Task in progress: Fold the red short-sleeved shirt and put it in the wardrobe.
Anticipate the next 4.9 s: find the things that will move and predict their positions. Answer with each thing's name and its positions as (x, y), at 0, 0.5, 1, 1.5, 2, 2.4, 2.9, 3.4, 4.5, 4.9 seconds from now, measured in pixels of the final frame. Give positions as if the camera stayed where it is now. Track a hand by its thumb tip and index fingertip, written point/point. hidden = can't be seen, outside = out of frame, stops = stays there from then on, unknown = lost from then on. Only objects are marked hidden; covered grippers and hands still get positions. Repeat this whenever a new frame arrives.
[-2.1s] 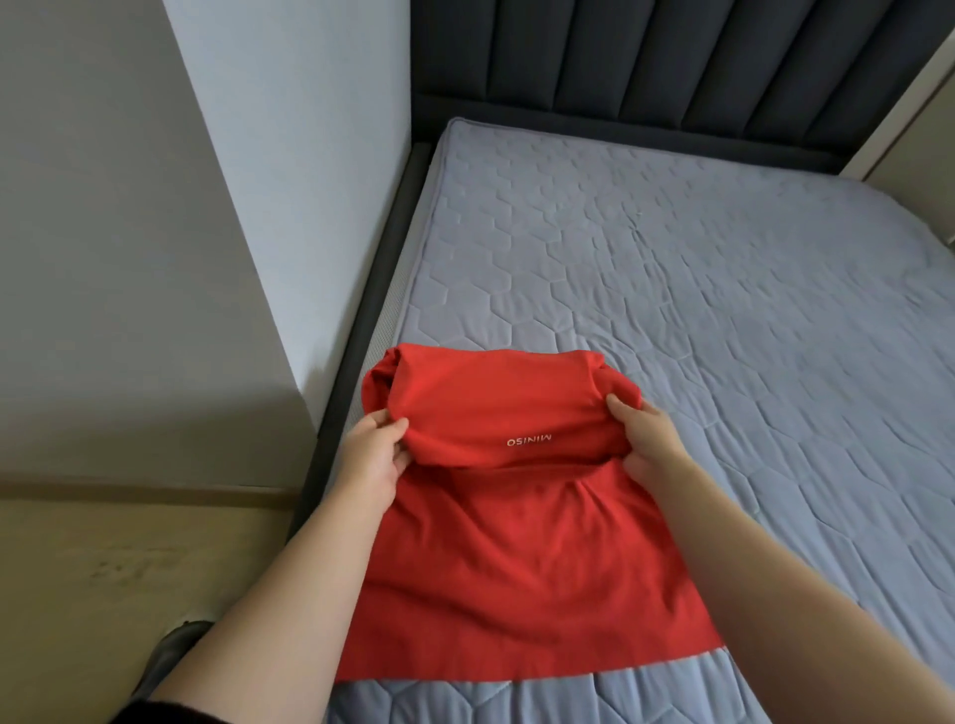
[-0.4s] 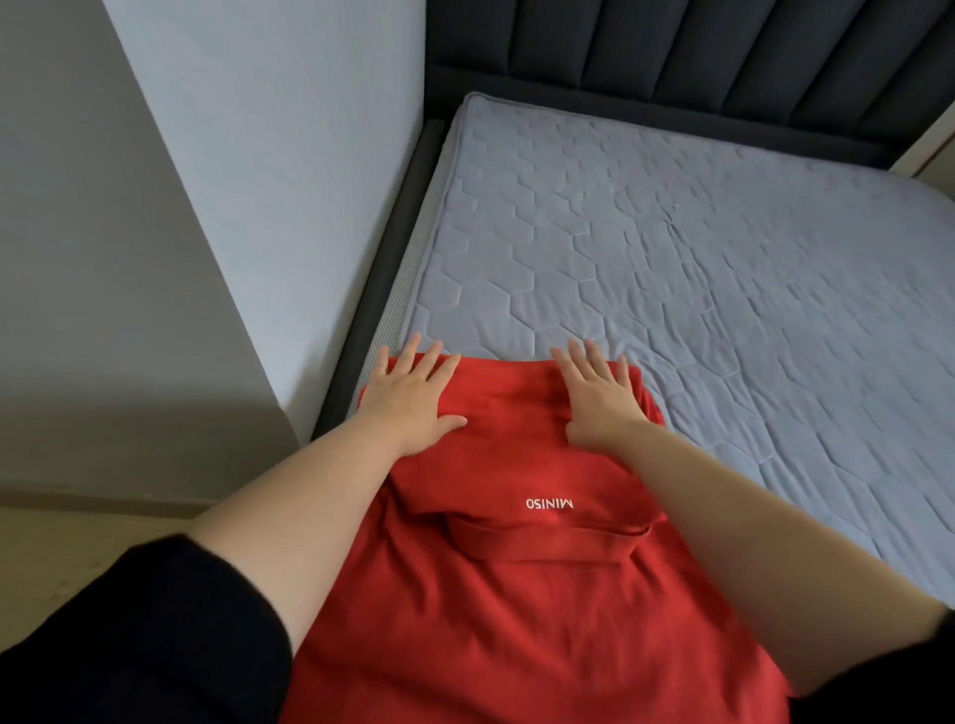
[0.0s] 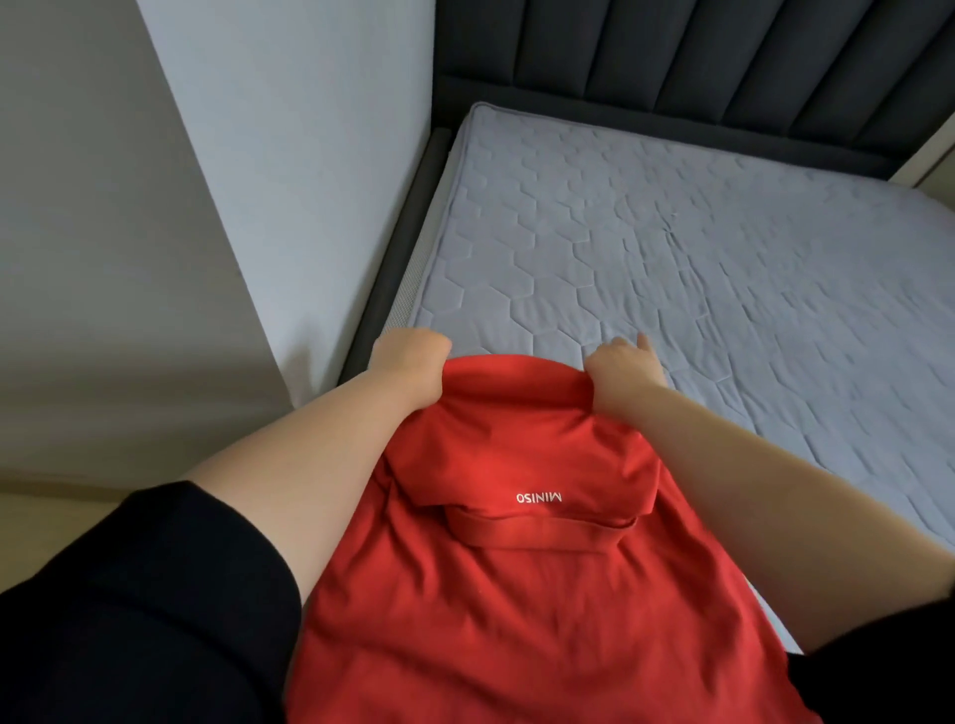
red short-sleeved shirt: (534, 545) (550, 581) (545, 610) (526, 586) (529, 596) (520, 595) (545, 599) (537, 603) (466, 605) (472, 609)
left hand: (423, 368)/(434, 360) (402, 531)/(420, 506) (434, 578)/(396, 626) (333, 507)/(336, 536) (478, 588)/(474, 517) (384, 574)/(355, 512) (375, 565)/(330, 557) (366, 582)/(369, 541) (466, 654)/(452, 565) (482, 655)/(483, 591)
right hand: (598, 383)/(592, 376) (681, 490)/(671, 484) (658, 665)/(645, 649) (716, 511)/(708, 529) (562, 557)/(574, 506) (646, 544)/(683, 527) (494, 592)/(522, 533) (513, 548)/(508, 530) (513, 583)/(505, 560) (543, 541)/(543, 563)

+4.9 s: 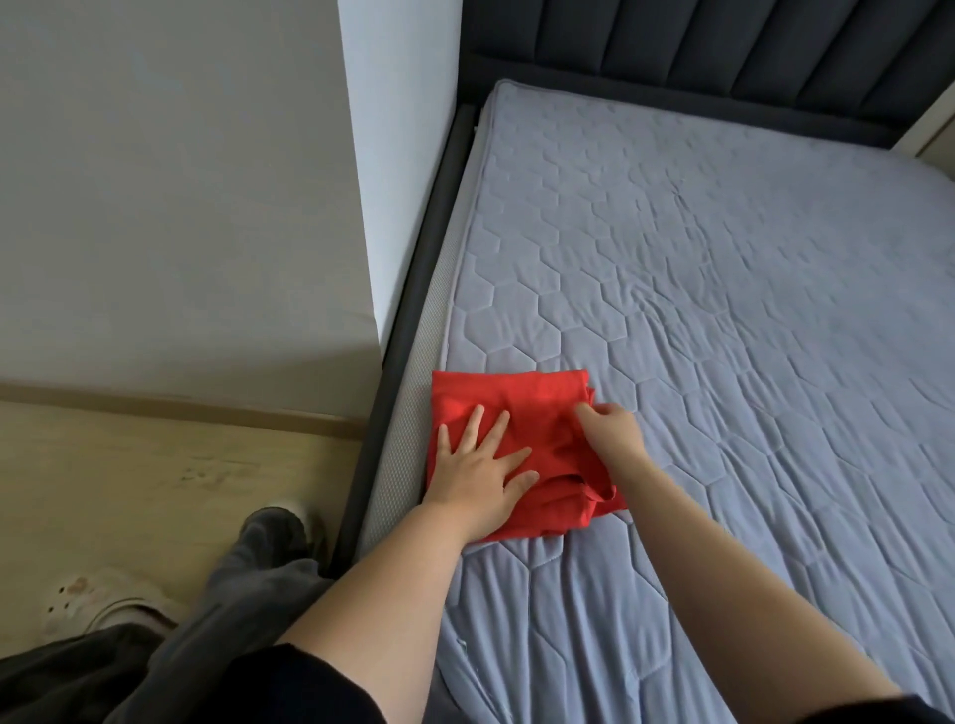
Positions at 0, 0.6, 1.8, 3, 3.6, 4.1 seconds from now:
red short-sleeved shirt: (522, 452) (529, 457) (526, 460) outside outside hidden
left hand: (534, 472)/(530, 442) (515, 420)/(504, 369) (562, 477)/(548, 408) outside outside unknown
right hand: (575, 406)/(575, 422) (584, 377)/(581, 409) (554, 434)/(556, 445) outside outside unknown

